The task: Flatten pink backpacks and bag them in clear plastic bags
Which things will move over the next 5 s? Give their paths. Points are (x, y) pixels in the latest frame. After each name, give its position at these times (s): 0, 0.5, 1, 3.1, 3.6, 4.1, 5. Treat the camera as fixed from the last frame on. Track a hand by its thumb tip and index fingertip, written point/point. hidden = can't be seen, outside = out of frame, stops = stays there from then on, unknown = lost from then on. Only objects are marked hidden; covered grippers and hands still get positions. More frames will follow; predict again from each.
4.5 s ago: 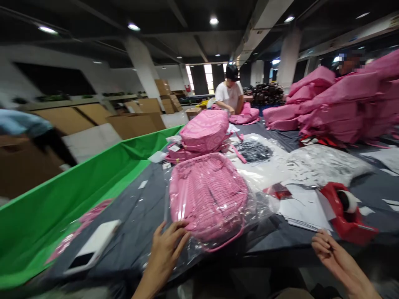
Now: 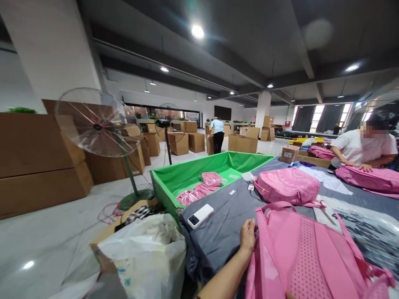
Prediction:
pink camouflage backpack: (312, 259) (304, 246) (298, 249) (304, 263) (308, 278) (301, 260) outside

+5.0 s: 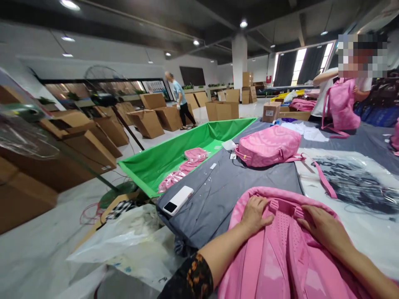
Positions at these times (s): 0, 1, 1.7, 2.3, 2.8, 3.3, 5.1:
pink camouflage backpack: (286, 249) (277, 221) (282, 237) (282, 240) (279, 235) (289, 267) (296, 275)
left hand: (274, 217)/(271, 204) (291, 211)/(283, 192) (284, 196)/(285, 189) (287, 278)/(285, 274) (277, 241)/(285, 232) outside/(295, 277) outside
right hand: (298, 216)/(301, 211) (300, 188)/(295, 183) (276, 249)/(275, 222) (288, 232)/(280, 221) (274, 285)/(270, 287) (293, 252)/(285, 233) unknown

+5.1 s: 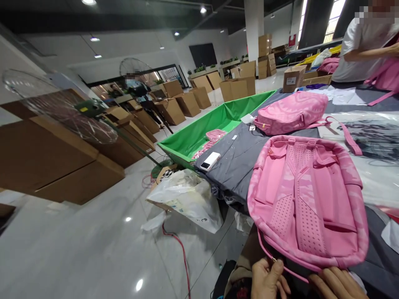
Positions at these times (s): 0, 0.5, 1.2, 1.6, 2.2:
pink camouflage backpack: (305, 199) (305, 200) (299, 183) (295, 181) (295, 180)
clear plastic bag: hidden hidden outside (394, 149) (394, 146)
left hand: (278, 257)/(281, 264) (260, 235)/(268, 237) (320, 195)/(322, 176) (312, 207)/(318, 185) (315, 204)/(317, 185)

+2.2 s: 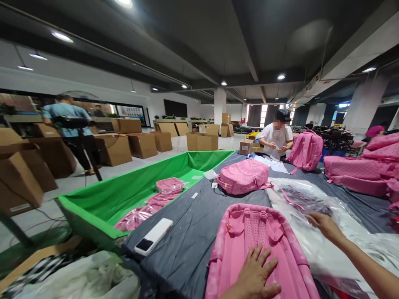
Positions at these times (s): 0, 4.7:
clear plastic bag: (312, 218) (267, 268)
left hand: (281, 292)/(278, 260) outside
right hand: (304, 214)/(314, 223) outside

